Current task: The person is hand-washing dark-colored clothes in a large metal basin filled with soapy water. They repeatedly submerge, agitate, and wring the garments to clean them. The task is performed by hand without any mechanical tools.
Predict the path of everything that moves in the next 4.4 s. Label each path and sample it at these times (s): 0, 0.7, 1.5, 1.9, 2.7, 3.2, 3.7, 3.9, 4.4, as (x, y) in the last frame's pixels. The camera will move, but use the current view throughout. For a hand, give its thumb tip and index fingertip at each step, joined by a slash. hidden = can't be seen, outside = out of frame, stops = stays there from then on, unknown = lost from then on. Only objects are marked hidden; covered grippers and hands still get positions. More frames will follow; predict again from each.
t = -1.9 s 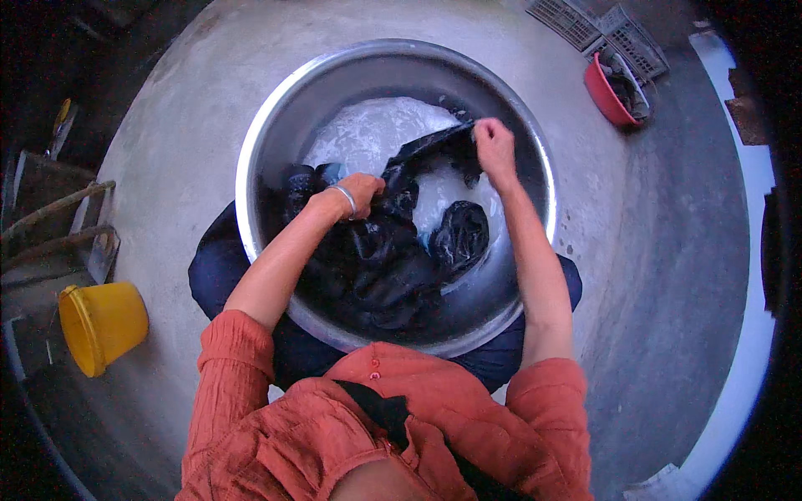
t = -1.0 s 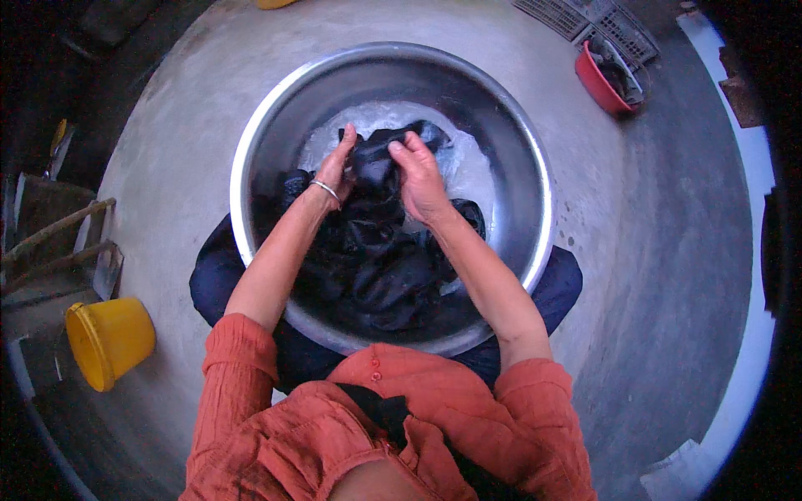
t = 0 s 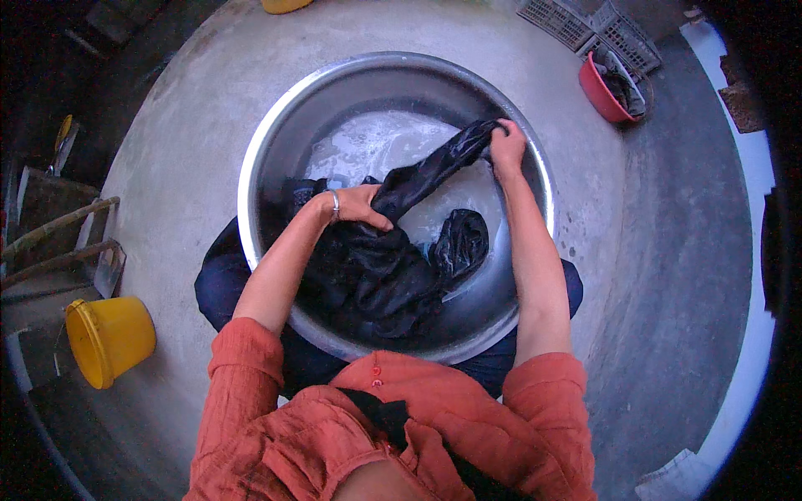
wet black garment: (386, 250) (380, 247) (383, 240) (369, 264) (367, 255) (380, 248) (377, 256) (382, 245) (367, 264)
left hand: (389, 229)/(396, 207) (372, 159)/(384, 166) (363, 154)/(367, 164) (351, 146)/(367, 168) (342, 152)/(358, 171) (365, 155)/(372, 161) (363, 163)/(376, 170) (369, 157)/(381, 171) (355, 158)/(371, 168)
right hand: (493, 131)/(494, 121) (406, 183)/(419, 161) (419, 154)/(439, 142) (330, 206)/(345, 204) (332, 206)/(344, 198) (417, 159)/(432, 149) (361, 167)/(371, 173) (426, 142)/(438, 138) (325, 202)/(334, 193)

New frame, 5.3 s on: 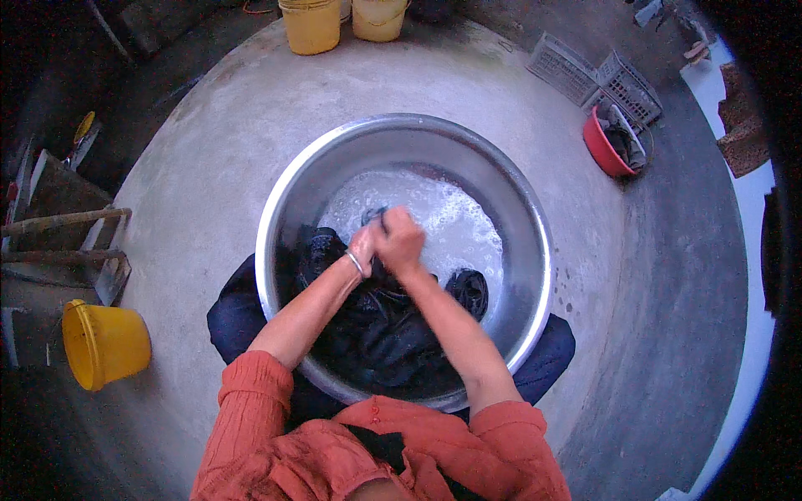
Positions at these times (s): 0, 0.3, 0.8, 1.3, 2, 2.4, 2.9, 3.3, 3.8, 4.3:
wet black garment: (380, 318) (383, 301) (371, 317) (388, 300) (389, 304) (391, 291) (389, 301) (386, 297) (387, 303) (374, 322)
left hand: (386, 223)/(394, 228) (371, 207)/(377, 215) (365, 212)/(379, 222) (372, 205)/(392, 214) (413, 221)/(413, 232) (390, 211)/(407, 212) (375, 241)/(372, 233) (377, 216)/(369, 213) (395, 211)/(410, 228) (363, 202)/(383, 225)
right hand: (376, 223)/(387, 224) (434, 206)/(452, 193) (356, 236)/(363, 241) (407, 230)/(418, 217) (419, 212)/(419, 199) (449, 222)/(449, 207) (429, 236)/(436, 215) (415, 226)/(422, 216) (420, 200)/(424, 205) (354, 255)/(365, 248)

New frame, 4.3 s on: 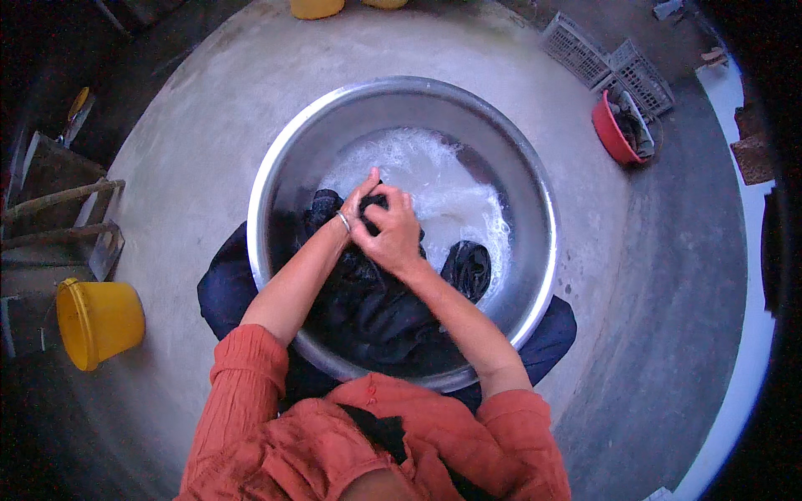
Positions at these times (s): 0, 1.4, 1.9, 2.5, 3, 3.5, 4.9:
wet black garment: (376, 294) (386, 270) (393, 272) (388, 275) (384, 281) (384, 273) (378, 289)
left hand: (370, 168)/(391, 193) (405, 221)/(397, 213) (409, 204)/(412, 210) (383, 215)/(405, 203) (386, 173)/(406, 191) (385, 181)/(385, 186) (380, 178)/(391, 195)
right hand: (359, 223)/(371, 216) (489, 168)/(493, 180) (451, 229)/(452, 214) (444, 207)/(451, 194) (407, 214)/(411, 194) (441, 185)/(454, 173) (365, 203)/(377, 203)

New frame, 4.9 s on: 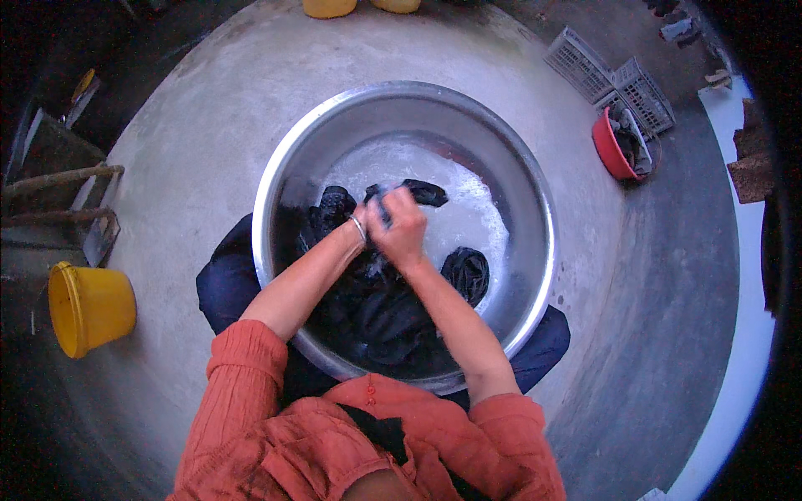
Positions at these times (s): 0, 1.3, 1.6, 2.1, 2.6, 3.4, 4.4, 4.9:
wet black garment: (378, 291) (395, 273) (402, 274) (400, 269) (409, 274) (387, 288) (384, 278) (396, 266)
left hand: (386, 180)/(395, 198) (384, 212)/(379, 200) (383, 240)/(371, 229) (399, 189)/(401, 205) (400, 205)/(396, 180) (410, 194)/(419, 203) (395, 177)/(402, 189) (387, 181)/(389, 191)
right hand: (371, 204)/(383, 205) (513, 248)/(517, 240) (537, 272)/(542, 258) (461, 205)/(477, 186) (459, 194)/(466, 175) (393, 207)/(401, 211) (387, 221)/(398, 214) (439, 182)/(454, 175)

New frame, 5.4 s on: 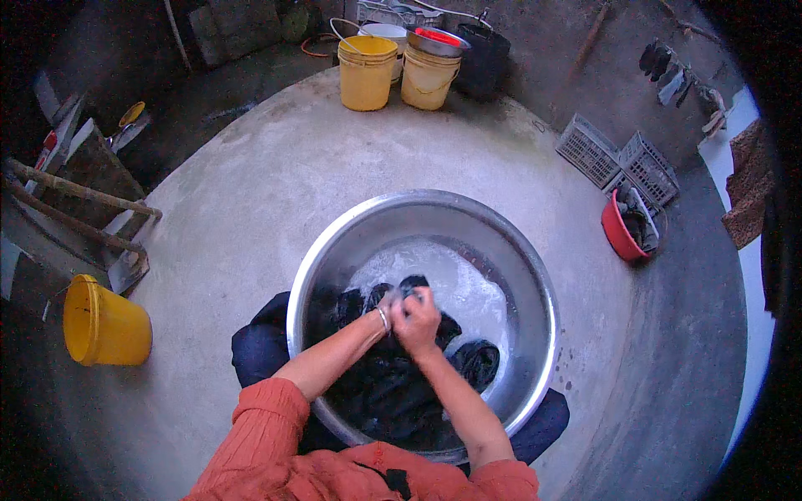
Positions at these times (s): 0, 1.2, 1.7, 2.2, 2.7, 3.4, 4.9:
wet black garment: (391, 373) (407, 354) (395, 373) (405, 361) (397, 362) (386, 367) (409, 361)
left hand: (412, 285)/(418, 297) (404, 273)/(411, 282) (410, 287)/(417, 291) (413, 273)/(415, 281) (409, 282)/(418, 290) (403, 272)/(413, 289) (432, 296)/(424, 285)
right hand: (402, 302)/(410, 305) (462, 284)/(477, 281) (389, 312)/(399, 313) (440, 292)/(453, 286) (407, 284)/(414, 289) (376, 315)/(385, 314) (463, 323)/(474, 313)

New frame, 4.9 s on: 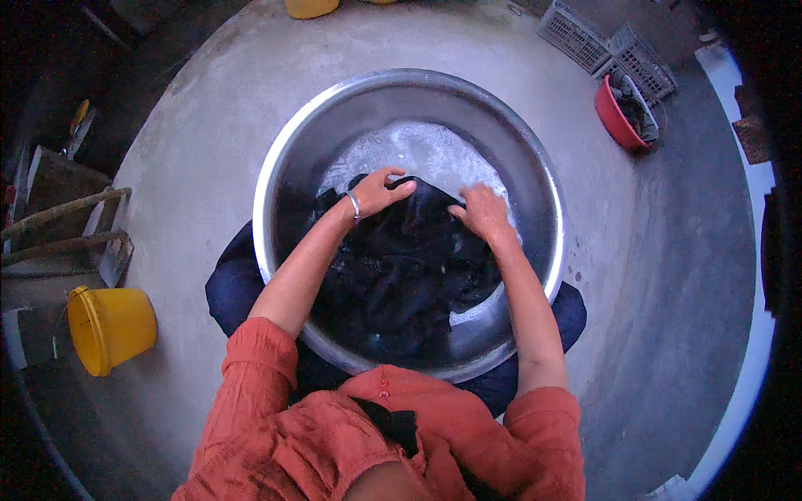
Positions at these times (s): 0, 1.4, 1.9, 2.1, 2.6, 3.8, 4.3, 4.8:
wet black garment: (401, 266) (406, 242) (395, 252) (396, 249) (390, 265) (394, 251) (394, 262) (395, 265)
left hand: (411, 188)/(401, 177) (399, 176)/(383, 126) (370, 193)/(350, 178) (380, 172)/(354, 167) (384, 167)/(398, 176) (364, 155)/(356, 164) (379, 160)/(389, 167) (384, 214)/(390, 163)
right hand: (453, 213)/(464, 200) (483, 190)/(494, 178) (450, 168)/(452, 175) (436, 165)/(453, 159) (388, 171)/(396, 167) (417, 168)/(432, 159) (396, 146)/(400, 152) (430, 206)/(435, 197)

